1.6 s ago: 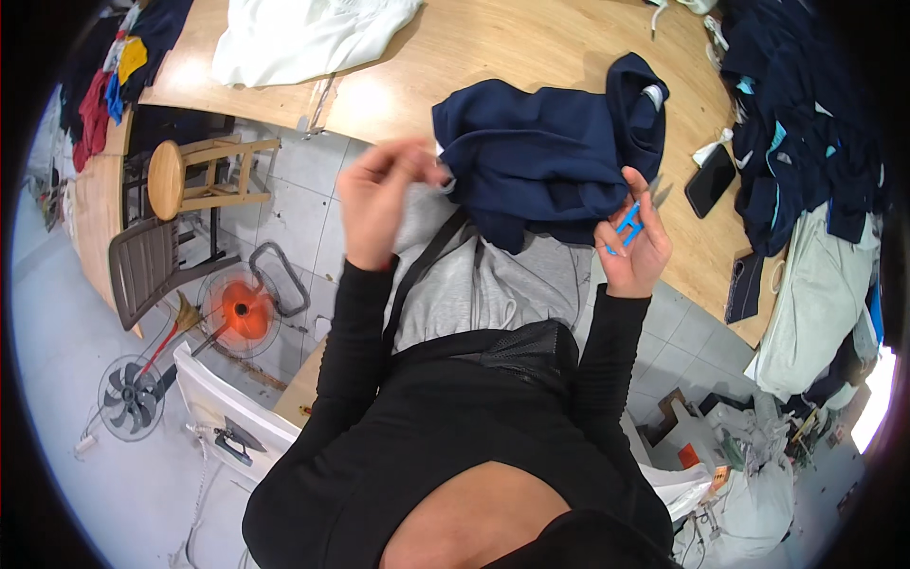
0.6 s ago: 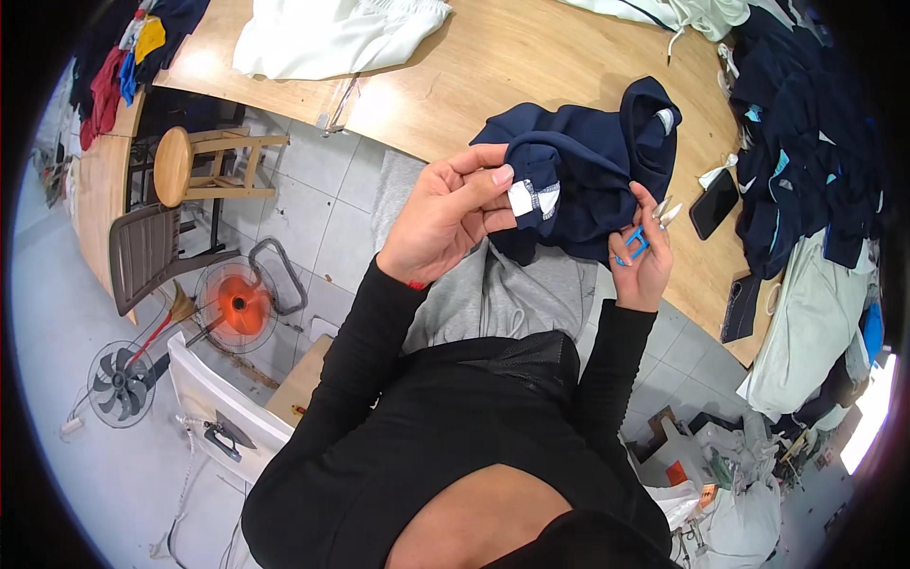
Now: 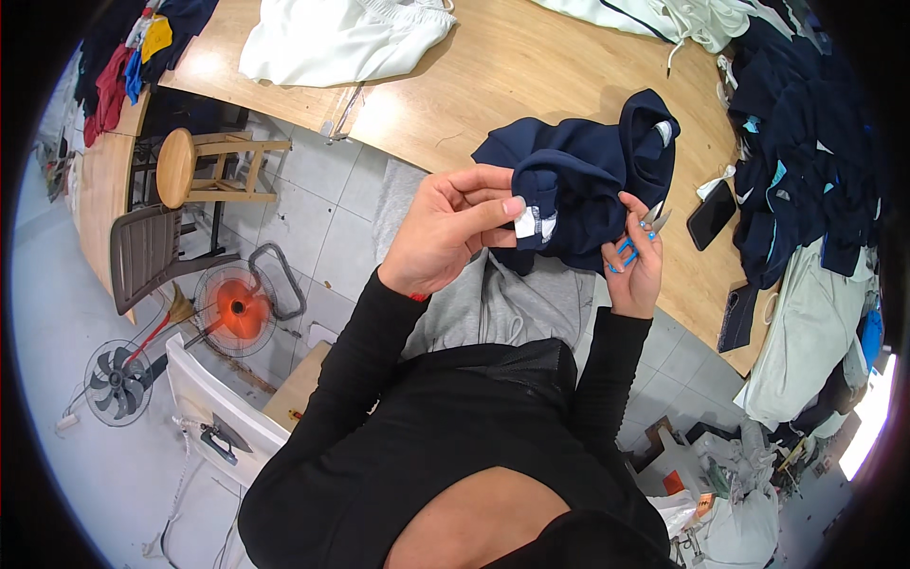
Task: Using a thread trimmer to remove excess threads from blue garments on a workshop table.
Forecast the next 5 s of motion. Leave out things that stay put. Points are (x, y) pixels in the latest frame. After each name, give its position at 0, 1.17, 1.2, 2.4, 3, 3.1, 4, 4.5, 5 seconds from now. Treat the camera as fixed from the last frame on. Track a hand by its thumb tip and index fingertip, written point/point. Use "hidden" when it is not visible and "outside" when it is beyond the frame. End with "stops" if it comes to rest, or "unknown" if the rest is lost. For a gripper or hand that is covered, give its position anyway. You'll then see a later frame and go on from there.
blue thread snips: (637, 242) (617, 223) (617, 223) (618, 221) (676, 297) (670, 309) (657, 299) (633, 308) (656, 285)
left hand: (508, 200)/(519, 178) (544, 244)/(553, 217) (543, 243)/(553, 216) (539, 252)/(545, 228) (559, 267)/(569, 220) (560, 270)/(571, 223) (557, 266)/(572, 223) (559, 280)/(574, 227) (554, 268)/(567, 207)
right hand: (637, 218)/(627, 199) (604, 204)/(593, 204) (604, 204)/(592, 204) (604, 205)/(592, 204) (629, 245)/(642, 240) (607, 257)/(638, 257) (581, 266)/(631, 252) (579, 262)/(625, 256) (589, 267)/(638, 239)

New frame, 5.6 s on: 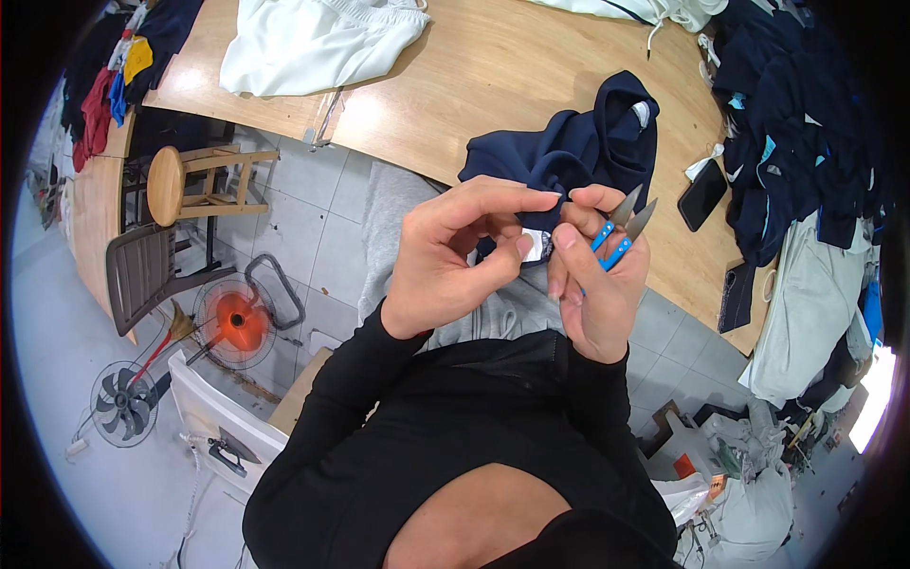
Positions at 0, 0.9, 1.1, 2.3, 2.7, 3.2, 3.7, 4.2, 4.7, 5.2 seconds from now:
navy blue shirt: (573, 156) (572, 160) (573, 160) (573, 159) (573, 160) (571, 157) (571, 153) (573, 172) (614, 166) (586, 178)
blue thread snips: (616, 238) (627, 255) (630, 252) (620, 253) (624, 235) (600, 228) (619, 233) (662, 232) (657, 217) (657, 217)
left hand: (517, 242)/(547, 198) (524, 234)/(530, 218) (519, 237)/(525, 227) (515, 236)/(517, 229) (517, 238)/(518, 237) (525, 230)/(522, 237) (531, 239)/(529, 199) (457, 182)/(458, 166) (538, 222)/(541, 186) (367, 102)/(406, 110)
right hand: (561, 235)/(583, 197) (552, 233)/(601, 214) (554, 232)/(601, 215) (552, 231)/(594, 226) (555, 236)/(599, 224) (561, 233)/(588, 218) (562, 228)/(595, 227) (655, 233)/(672, 220) (559, 226)/(568, 206) (691, 180)/(693, 173)

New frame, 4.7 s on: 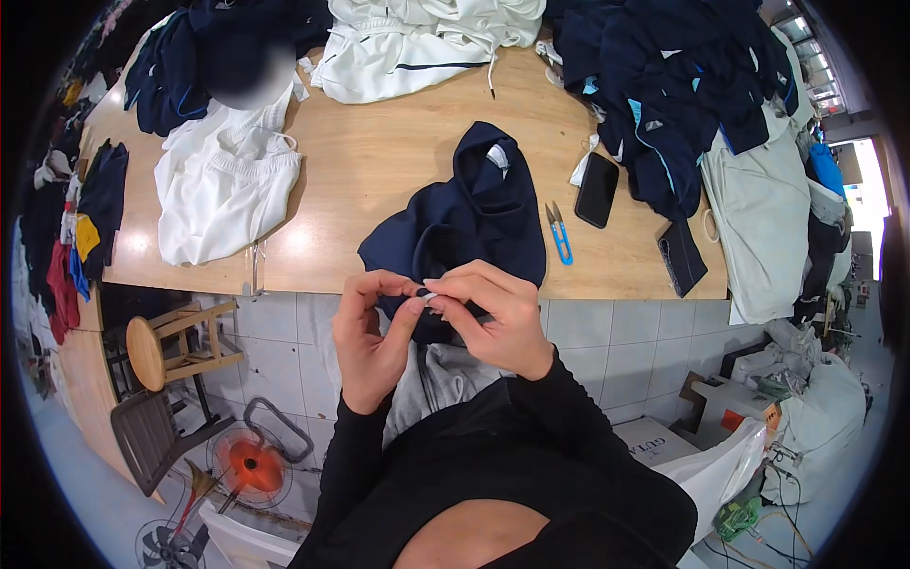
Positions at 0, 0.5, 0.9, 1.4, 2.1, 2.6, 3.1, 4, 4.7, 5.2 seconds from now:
navy blue shirt: (462, 228) (446, 249) (449, 243) (445, 244) (449, 242) (434, 245) (415, 235) (432, 216) (422, 232) (418, 245)
white fabric strip: (582, 166) (584, 163) (548, 196) (497, 214) (379, 273) (386, 297) (425, 273) (421, 299) (412, 301) (403, 294)
left hand: (421, 303)/(409, 276) (259, 267)/(289, 261) (355, 283)/(371, 266) (376, 285)/(417, 286) (350, 267)/(373, 283) (376, 275)/(382, 270) (414, 267)/(448, 256) (429, 299)/(433, 291) (418, 298)/(409, 301) (399, 300)/(390, 285)
right hand: (440, 299)/(433, 282) (572, 186)/(571, 179) (583, 184)/(582, 188) (515, 232)/(515, 226) (451, 291)/(436, 280) (425, 348)/(406, 345) (441, 280)/(430, 272) (427, 276)/(417, 268) (424, 256)/(425, 250) (414, 294)/(411, 281)

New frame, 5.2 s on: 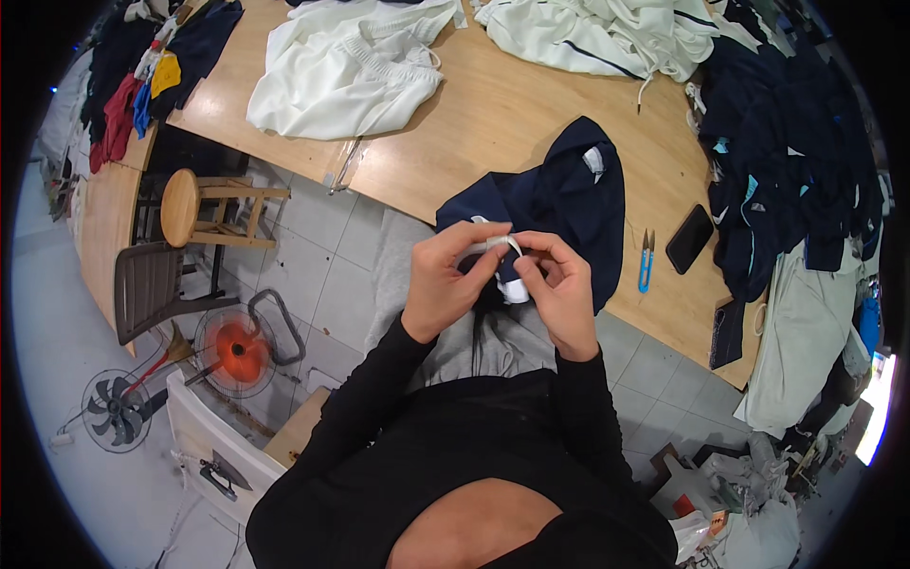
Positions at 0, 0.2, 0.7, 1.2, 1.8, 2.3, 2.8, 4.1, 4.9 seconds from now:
navy blue shirt: (547, 211) (542, 209) (535, 207) (532, 210) (534, 210) (528, 216) (527, 210) (532, 203) (531, 200)
white fabric strip: (503, 249) (497, 246) (498, 252) (505, 268) (511, 259) (489, 274) (510, 269) (516, 251) (505, 255)
left hand: (504, 254)/(504, 235) (491, 242)/(495, 229) (494, 258)/(494, 249) (488, 261)/(507, 256) (469, 254)/(470, 264) (417, 220)/(421, 256) (532, 280)/(547, 276) (504, 255)/(503, 243) (494, 249)/(488, 251)
right hand: (518, 254)/(519, 240) (517, 264)/(518, 243) (530, 262)/(521, 242) (527, 263)/(523, 247) (557, 256)/(556, 264) (563, 243)/(560, 278) (523, 271)/(534, 257) (528, 261)/(534, 257) (515, 269)/(525, 265)

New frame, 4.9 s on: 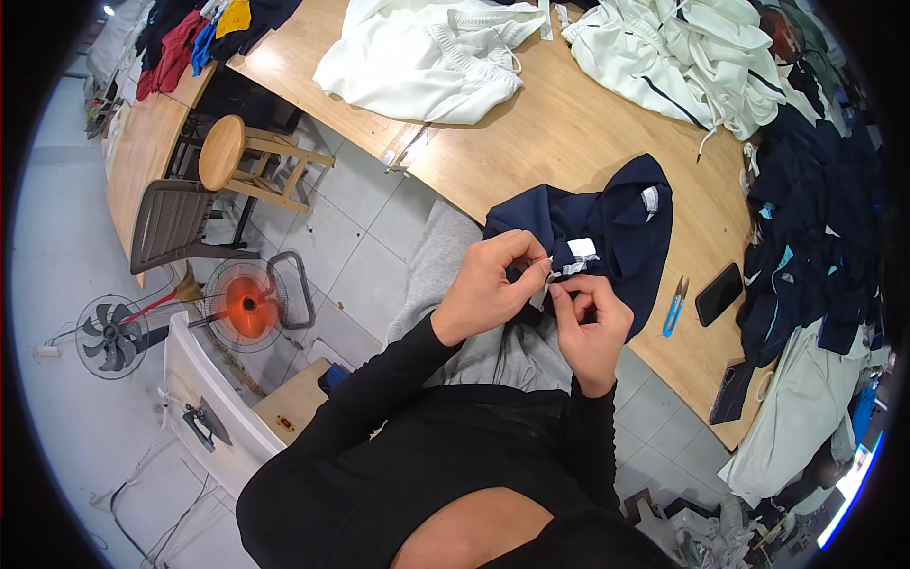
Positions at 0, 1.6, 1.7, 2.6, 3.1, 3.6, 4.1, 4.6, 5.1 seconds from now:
white fabric strip: (555, 275) (563, 305) (562, 299) (561, 269) (566, 288) (561, 270) (564, 275) (566, 270) (570, 267)
left hand: (547, 267)/(539, 267) (556, 318)/(561, 306) (557, 311)/(560, 298) (550, 273)/(545, 267) (551, 305)/(554, 300) (561, 295)/(557, 286) (559, 305)/(559, 286) (553, 286)/(556, 273) (559, 284)/(563, 275)
right hand: (559, 290)/(571, 288) (578, 295)/(580, 292) (577, 293)/(579, 289) (568, 294)/(585, 264) (575, 294)/(585, 277) (570, 294)/(575, 286) stops

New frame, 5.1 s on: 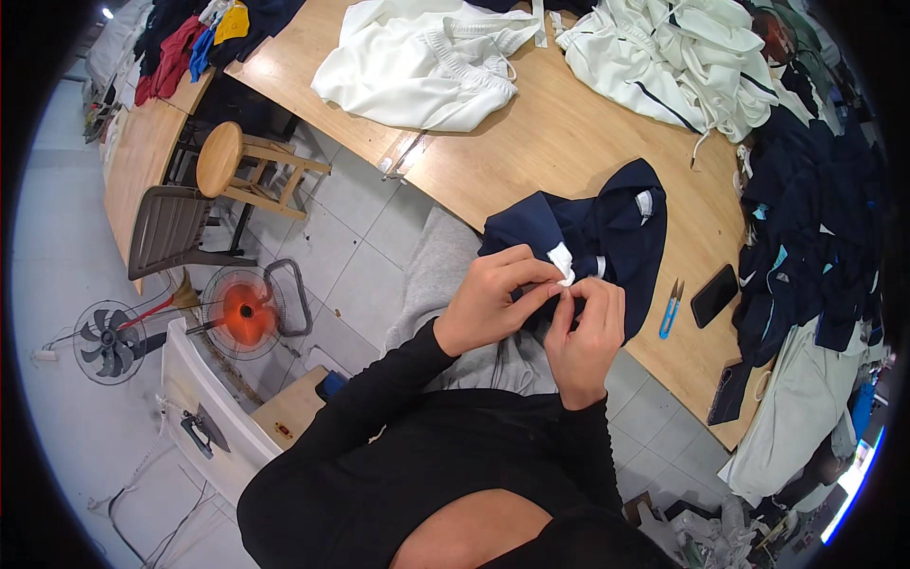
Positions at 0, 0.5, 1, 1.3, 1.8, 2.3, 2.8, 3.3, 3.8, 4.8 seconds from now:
navy blue shirt: (584, 235) (583, 231) (583, 229) (584, 226) (583, 230) (583, 231) (582, 234) (585, 238) (585, 244) (595, 257)
white fabric strip: (564, 270) (562, 271) (559, 277) (560, 279) (557, 275) (558, 274) (558, 273) (548, 281) (523, 266) (636, 296)
left hand: (554, 288)/(558, 278) (551, 288)/(552, 281) (552, 292)/(552, 284) (550, 291)/(548, 283) (547, 287)/(549, 280) (544, 279)/(543, 272) (553, 284)/(543, 276) (540, 271)/(531, 277) (500, 232)/(504, 245) (557, 319)/(559, 235)
right hand: (568, 293)/(576, 290) (563, 294)/(576, 291) (564, 294)/(576, 286) (563, 298)/(574, 293) (559, 295)/(570, 289) (566, 291)/(575, 292) (568, 288)/(576, 291) (551, 294)/(560, 306) (531, 291)/(540, 304) (619, 301)/(618, 287)

